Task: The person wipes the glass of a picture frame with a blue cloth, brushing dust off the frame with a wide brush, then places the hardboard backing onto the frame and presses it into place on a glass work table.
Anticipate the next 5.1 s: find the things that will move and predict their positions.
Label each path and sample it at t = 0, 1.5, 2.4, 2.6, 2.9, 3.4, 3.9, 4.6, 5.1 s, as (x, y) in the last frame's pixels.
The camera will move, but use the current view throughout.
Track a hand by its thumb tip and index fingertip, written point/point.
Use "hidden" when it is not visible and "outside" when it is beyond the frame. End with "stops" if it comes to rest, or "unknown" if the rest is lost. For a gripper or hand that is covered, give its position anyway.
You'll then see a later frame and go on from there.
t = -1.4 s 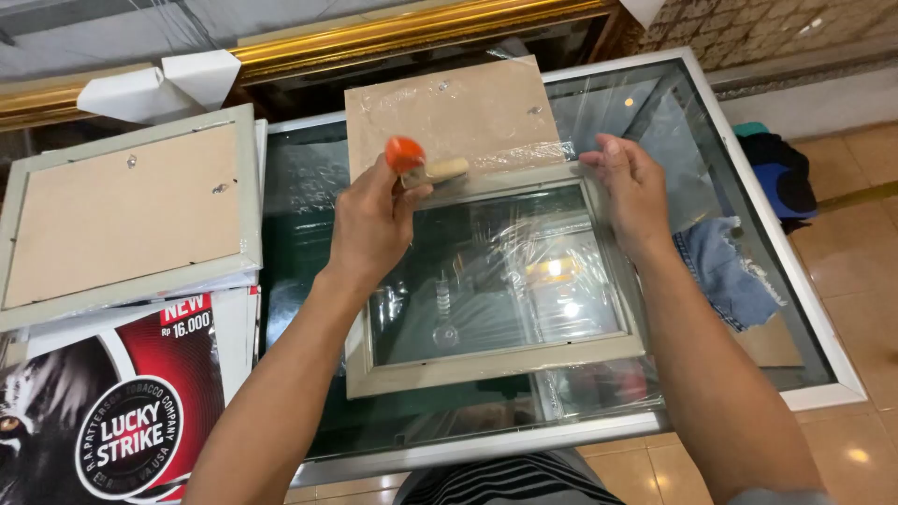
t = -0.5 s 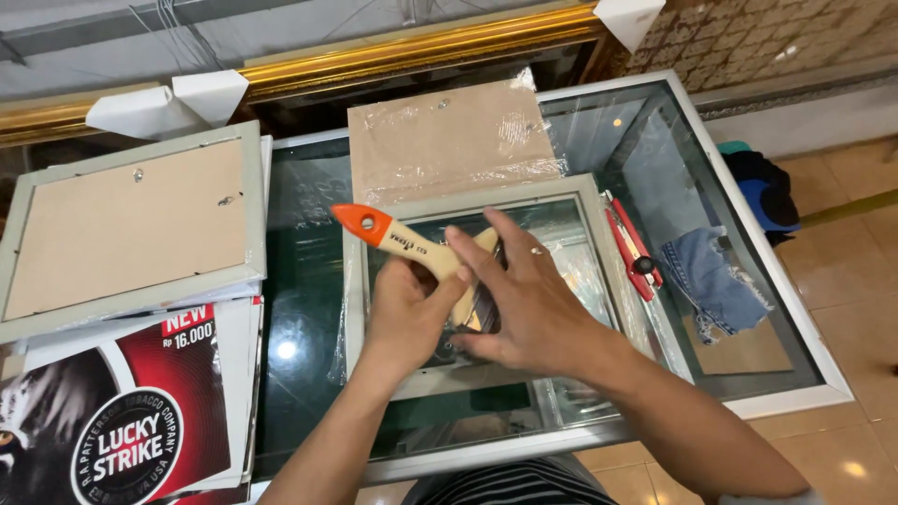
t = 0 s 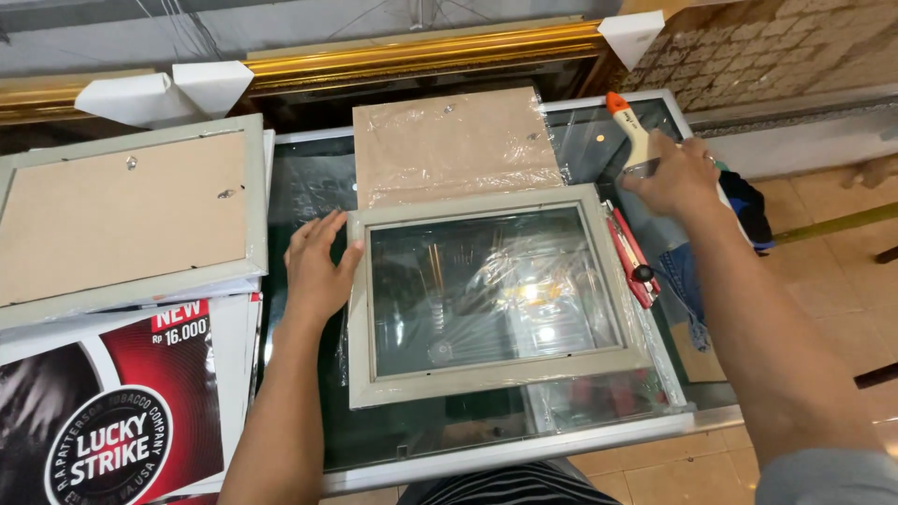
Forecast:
blue denim cloth: (683, 281) (496, 278) (474, 285) (444, 273) (487, 265) (466, 273) (557, 235) (469, 240) (377, 290)
left hand: (359, 244)/(343, 216) (482, 286)/(479, 287) (480, 299)/(460, 278) (448, 280)/(424, 265) (456, 277)/(463, 262) (463, 273)/(436, 251) (374, 235)/(376, 216) (346, 240)/(340, 218) (344, 238)/(337, 212)
right hand: (620, 179)/(650, 133) (512, 248)/(515, 239) (491, 275)/(496, 260) (469, 305)/(453, 271) (493, 272)/(487, 255) (486, 274)/(469, 258) (546, 237)/(548, 223) (464, 239)/(469, 229) (388, 303)/(382, 298)

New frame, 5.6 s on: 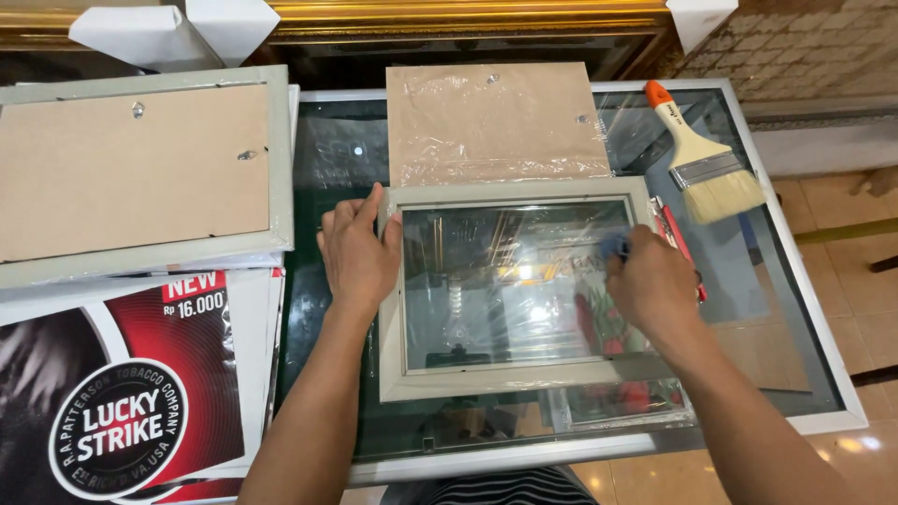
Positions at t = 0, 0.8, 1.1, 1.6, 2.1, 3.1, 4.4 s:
blue denim cloth: (613, 248) (557, 210) (408, 214) (579, 300) (424, 272) (559, 210) (430, 305)
right hand: (613, 264)/(629, 256) (561, 224)/(570, 215) (427, 223)/(418, 210) (588, 319)/(594, 299) (434, 289)/(433, 271) (561, 227)/(577, 217) (450, 318)/(442, 306)

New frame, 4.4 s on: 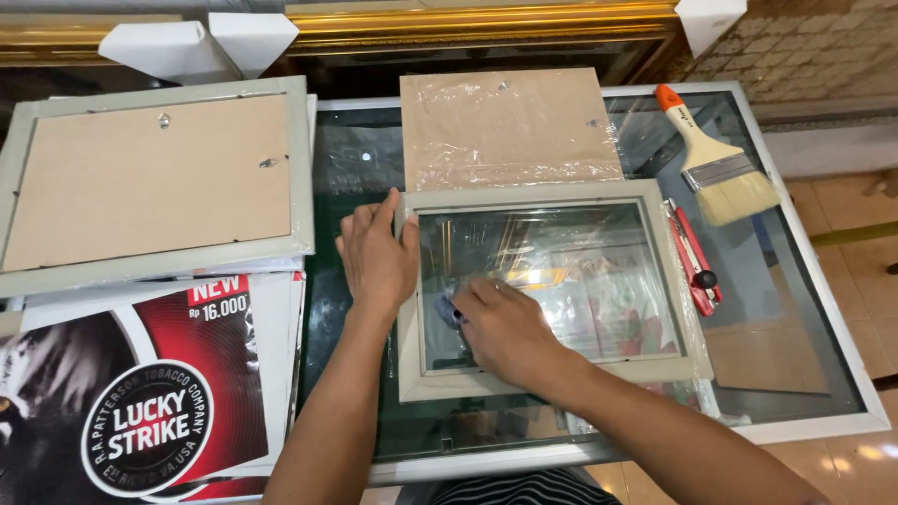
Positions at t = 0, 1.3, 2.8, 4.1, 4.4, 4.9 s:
blue denim cloth: (449, 307) (426, 229) (542, 279) (535, 309) (539, 337) (426, 218)
grey picture frame with glass pane: (540, 286) (540, 286) (540, 286) (565, 301) (565, 301) (552, 286)
left hand: (410, 221)/(394, 195) (411, 221)/(395, 192) (410, 221)/(396, 192) (515, 303)/(526, 250) (552, 342)/(549, 303) (429, 229)/(414, 217)
right hand: (469, 320)/(460, 308) (434, 244)/(438, 231) (556, 303)/(549, 283) (544, 298)/(523, 283) (538, 316)/(521, 321) (644, 210)/(657, 202)

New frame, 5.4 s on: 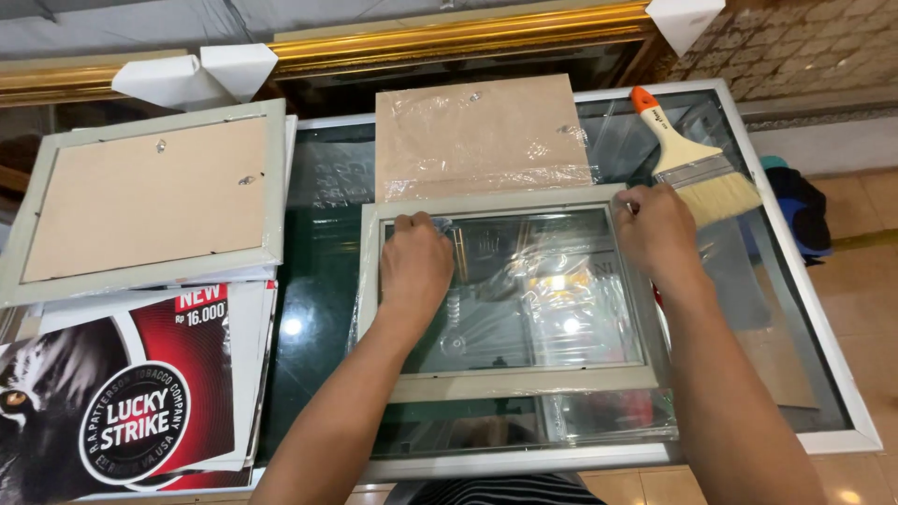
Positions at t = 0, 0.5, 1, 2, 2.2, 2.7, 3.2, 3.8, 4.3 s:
blue denim cloth: (441, 226) (522, 219) (607, 212) (617, 303) (616, 325) (524, 342) (441, 333) (527, 314) (511, 285)
left hand: (435, 238)/(423, 232) (527, 233)/(521, 228) (585, 217)/(585, 214) (598, 300)/(614, 302) (599, 319)/(622, 324) (498, 343)/(533, 351) (440, 325)/(447, 341) (518, 296)/(521, 304) (505, 267)/(511, 277)

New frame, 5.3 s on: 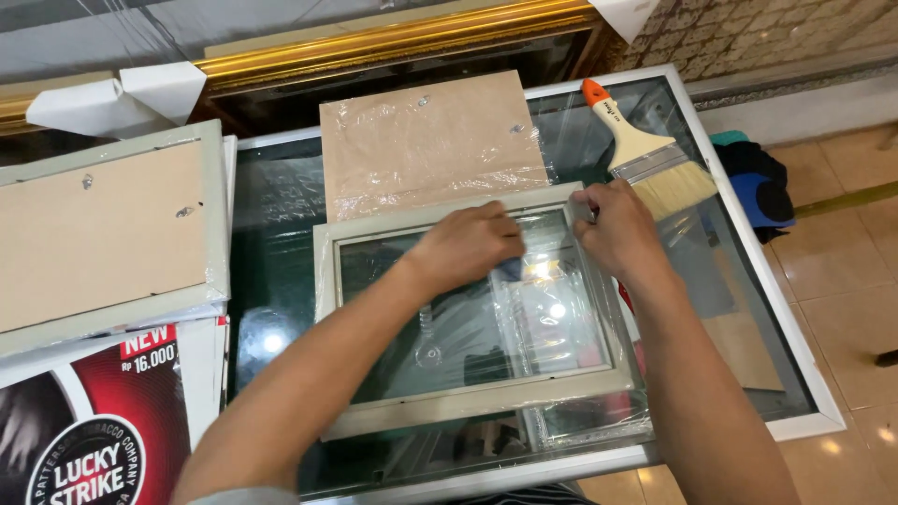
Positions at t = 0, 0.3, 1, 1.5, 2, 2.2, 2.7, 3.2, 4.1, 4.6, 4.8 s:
blue denim cloth: (512, 264) (509, 265) (545, 233) (575, 259) (563, 257) (544, 219) (541, 282) (533, 352) (466, 256) (476, 347) (456, 225)
left hand: (504, 243)/(507, 256) (501, 244)/(507, 259) (521, 221)/(532, 226) (552, 261)/(554, 256) (535, 264)/(543, 263) (519, 219)/(530, 211) (511, 288)/(522, 284) (504, 355)/(517, 345) (448, 257)/(466, 244) (455, 350)/(472, 344) (427, 233)/(436, 217)

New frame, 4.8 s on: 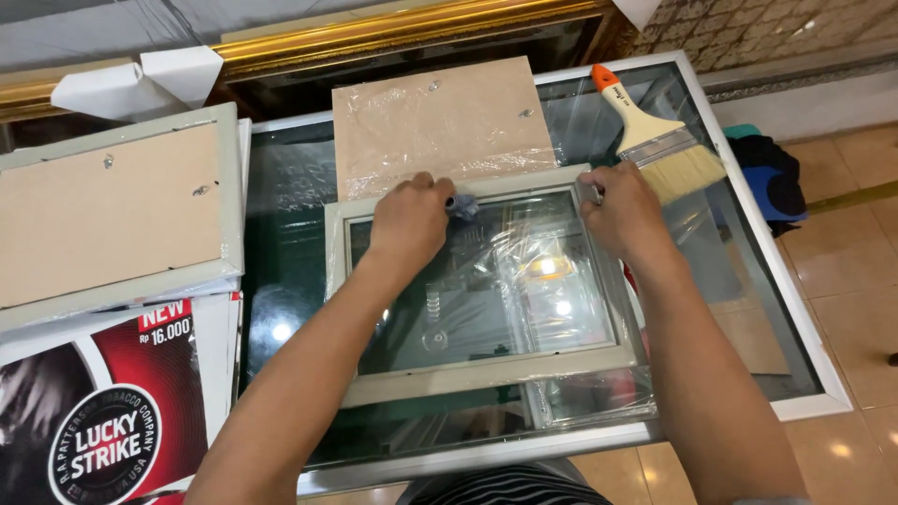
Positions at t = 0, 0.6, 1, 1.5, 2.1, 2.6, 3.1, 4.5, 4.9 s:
blue denim cloth: (462, 206) (437, 238) (437, 241) (513, 210) (387, 295) (371, 321) (361, 350) (572, 334) (367, 351)
grey picture frame with glass pane: (476, 283) (479, 291) (466, 299) (455, 299) (460, 289) stops
left hand: (433, 214)/(442, 198) (409, 250)/(425, 238) (455, 259)/(430, 245) (357, 235)/(358, 220) (337, 231)/(326, 209) (336, 233)/(325, 209) (326, 231)/(324, 210) (333, 228)/(323, 206) (333, 230)/(319, 208)
right hand: (589, 208)/(583, 186) (589, 210)/(581, 186) (468, 272)/(452, 220) (532, 216)/(513, 194) (400, 318)/(383, 300) (385, 335)/(374, 327) (373, 344)/(364, 340) (607, 329)/(560, 336) (377, 340)/(365, 345)

